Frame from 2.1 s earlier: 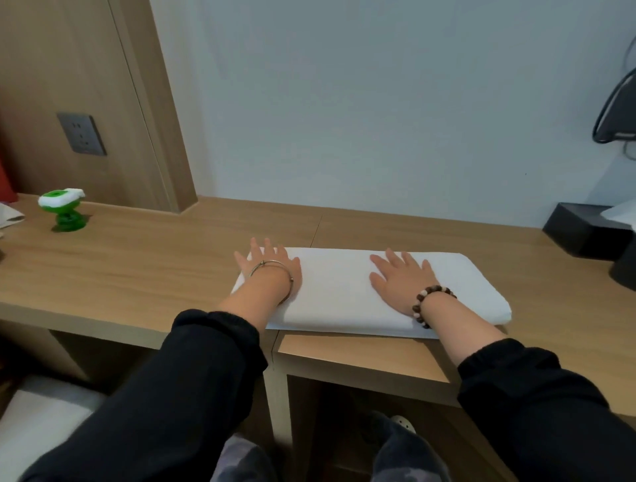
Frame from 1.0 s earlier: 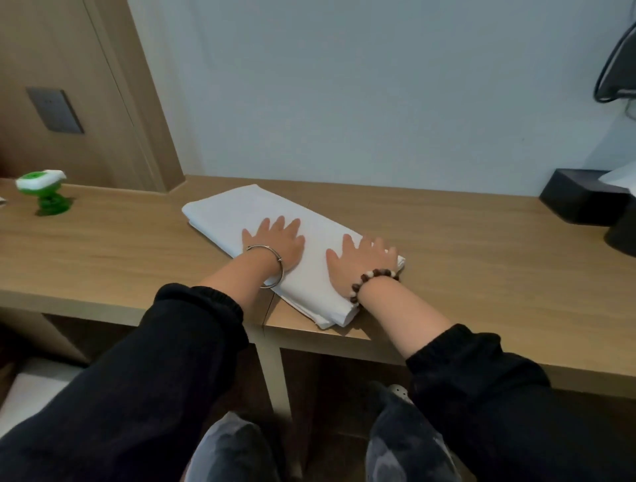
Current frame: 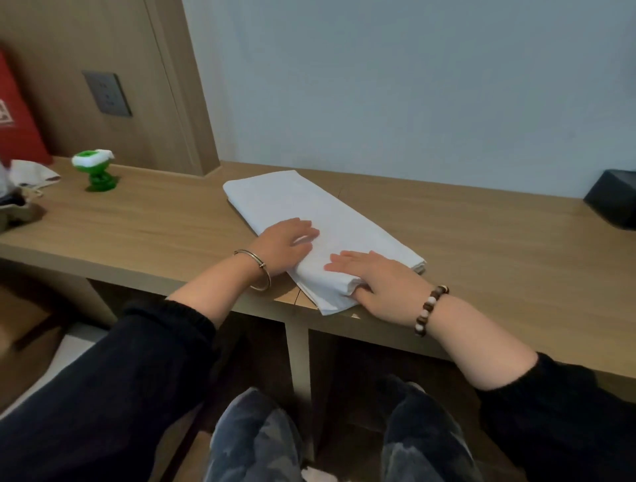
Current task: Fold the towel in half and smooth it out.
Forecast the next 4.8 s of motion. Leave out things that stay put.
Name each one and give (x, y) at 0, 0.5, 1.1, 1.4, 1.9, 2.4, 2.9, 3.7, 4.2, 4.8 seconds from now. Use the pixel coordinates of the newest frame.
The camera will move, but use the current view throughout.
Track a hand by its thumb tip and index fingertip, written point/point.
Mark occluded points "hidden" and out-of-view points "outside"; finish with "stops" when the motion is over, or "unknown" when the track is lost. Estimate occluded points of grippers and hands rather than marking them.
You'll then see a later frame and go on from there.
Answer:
folded white towel: (316, 231) (312, 220) (303, 221) (308, 219) (307, 219) (307, 218) (307, 222) (325, 227) (334, 232) (360, 252)
left hand: (309, 238)/(316, 228) (294, 303)/(301, 285) (291, 312)/(301, 286) (281, 318)/(297, 286) (277, 322)/(296, 289) (310, 294)/(312, 270) (300, 299)/(308, 282) (332, 241)/(331, 243) (324, 219)/(317, 221) (328, 230)/(316, 212)
right hand: (346, 282)/(320, 258) (324, 263)/(308, 243) (330, 223)/(326, 204) (324, 277)/(307, 253) (317, 283)/(302, 270) (332, 280)/(317, 249) (392, 262)/(364, 246) (420, 221)/(419, 237) (386, 231)/(382, 216) (368, 222)/(368, 209)

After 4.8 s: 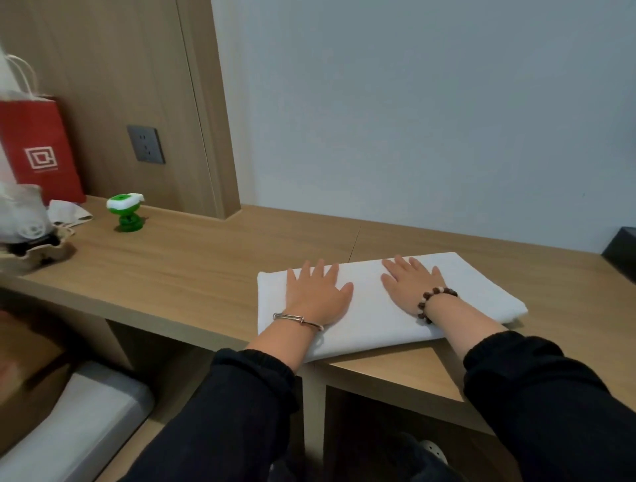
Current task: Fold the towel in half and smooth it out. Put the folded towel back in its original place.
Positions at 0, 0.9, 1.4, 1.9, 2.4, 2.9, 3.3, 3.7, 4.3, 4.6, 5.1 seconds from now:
folded white towel: (378, 303) (381, 301) (380, 296) (382, 297) (367, 308) (379, 310) (384, 304) (317, 292) outside outside hidden
left hand: (347, 280)/(334, 261) (348, 273)/(341, 261) (334, 286)/(327, 265) (303, 298)/(290, 276) (342, 279)/(346, 259) (341, 290)/(341, 272) (337, 281)/(335, 270) (255, 281)/(254, 279) outside outside unknown
right hand: (386, 273)/(385, 258) (393, 287)/(396, 270) (413, 289)/(420, 271) (447, 300)/(463, 284) (376, 283)/(368, 265) (394, 292)/(396, 282) (394, 284)/(400, 276) (328, 254)/(328, 254) outside outside unknown

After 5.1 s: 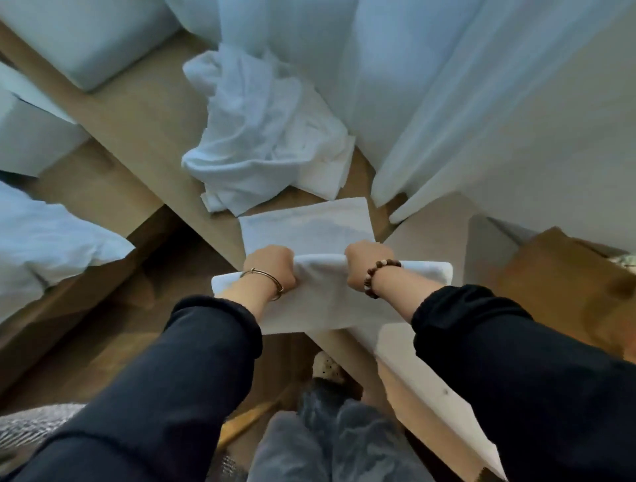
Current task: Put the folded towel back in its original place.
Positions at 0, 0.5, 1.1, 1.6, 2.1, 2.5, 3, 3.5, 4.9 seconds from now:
folded white towel: (331, 291) (323, 246) (317, 248) (316, 245) (317, 244) (317, 243) (316, 244) (314, 247) (307, 251)
left hand: (290, 274)/(289, 270) (289, 235)/(284, 227) (270, 220)/(254, 222) (258, 226)/(252, 233) (255, 229)/(250, 239) (257, 233)/(252, 238) (253, 232)/(251, 239) (253, 231)/(251, 238) (242, 227)/(234, 225)
right hand: (354, 268)/(354, 269) (331, 224)/(333, 216) (324, 217)/(335, 207) (351, 196)/(361, 199) (358, 208)/(360, 217) (359, 205)/(359, 206) (356, 201)/(359, 204) (357, 218)/(363, 225) (358, 235)/(367, 233)

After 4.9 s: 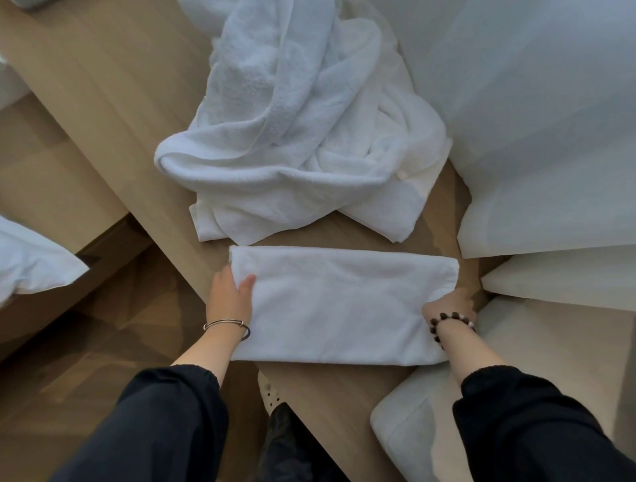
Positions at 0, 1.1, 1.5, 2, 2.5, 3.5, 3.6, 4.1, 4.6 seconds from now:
folded white towel: (344, 306) (360, 302) (340, 305) stops
large crumpled white towel: (303, 124) (303, 124) (303, 124) (303, 124) (315, 113) (337, 75) (340, 70) (324, 96) (316, 102)
left hand: (250, 273)/(238, 264) (305, 296)/(303, 250) (267, 208)/(272, 147) (264, 78)/outside (294, 125)/(313, 68) (337, 70)/outside (378, 80)/outside (301, 32)/(289, 25) (302, 75)/(309, 70)
right hand: (432, 305)/(445, 300) (358, 284)/(369, 246) (333, 195)/(354, 154) (312, 84)/(359, 65) (408, 126)/(437, 136) (482, 21)/(511, 19) (460, 36)/(494, 30) (425, 165)/(449, 166) (374, 81)/(396, 84)

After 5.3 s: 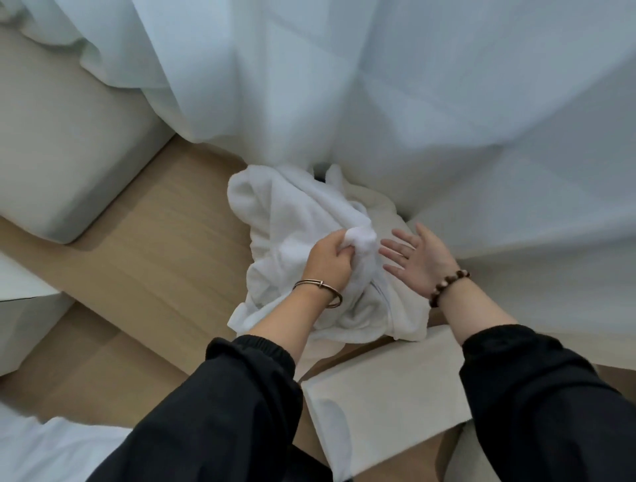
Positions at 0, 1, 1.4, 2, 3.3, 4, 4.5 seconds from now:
large crumpled white towel: (323, 253) (379, 275) (341, 278) (362, 267) outside (436, 287) (390, 294)
left hand: (345, 246)/(355, 250) (396, 274)/(375, 233) (295, 249)/(284, 253) (300, 238)/(288, 235) (471, 347)/(424, 259) (386, 303)/(382, 284) (268, 306)/(259, 266)
right hand: (411, 224)/(389, 232) (454, 244)/(424, 242) (397, 271)/(402, 275) (435, 236)/(430, 235) (530, 232)/(542, 236) (429, 266)/(478, 245) (304, 310)/(310, 270)

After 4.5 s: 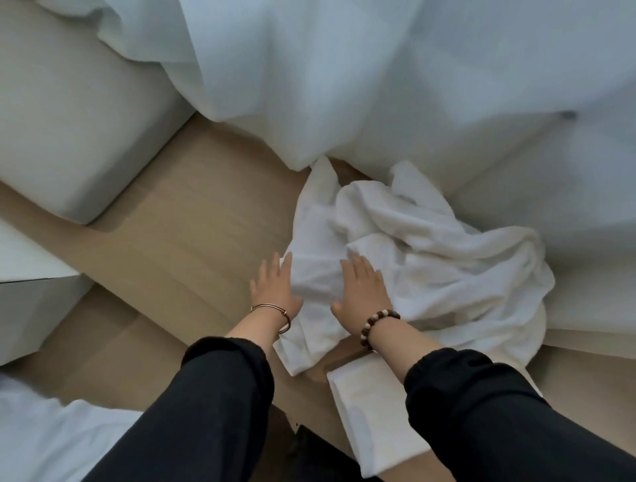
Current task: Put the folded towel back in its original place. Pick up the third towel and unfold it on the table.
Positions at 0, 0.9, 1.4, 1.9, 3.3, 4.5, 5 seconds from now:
loose white hand towel: (314, 273) (331, 278) (620, 392) hidden hidden hidden hidden
left hand: (296, 293)/(286, 250) (341, 251)/(335, 256) outside unknown
right hand: (337, 297)/(342, 255) (349, 304)/(387, 253) (603, 354)/(594, 328) unknown

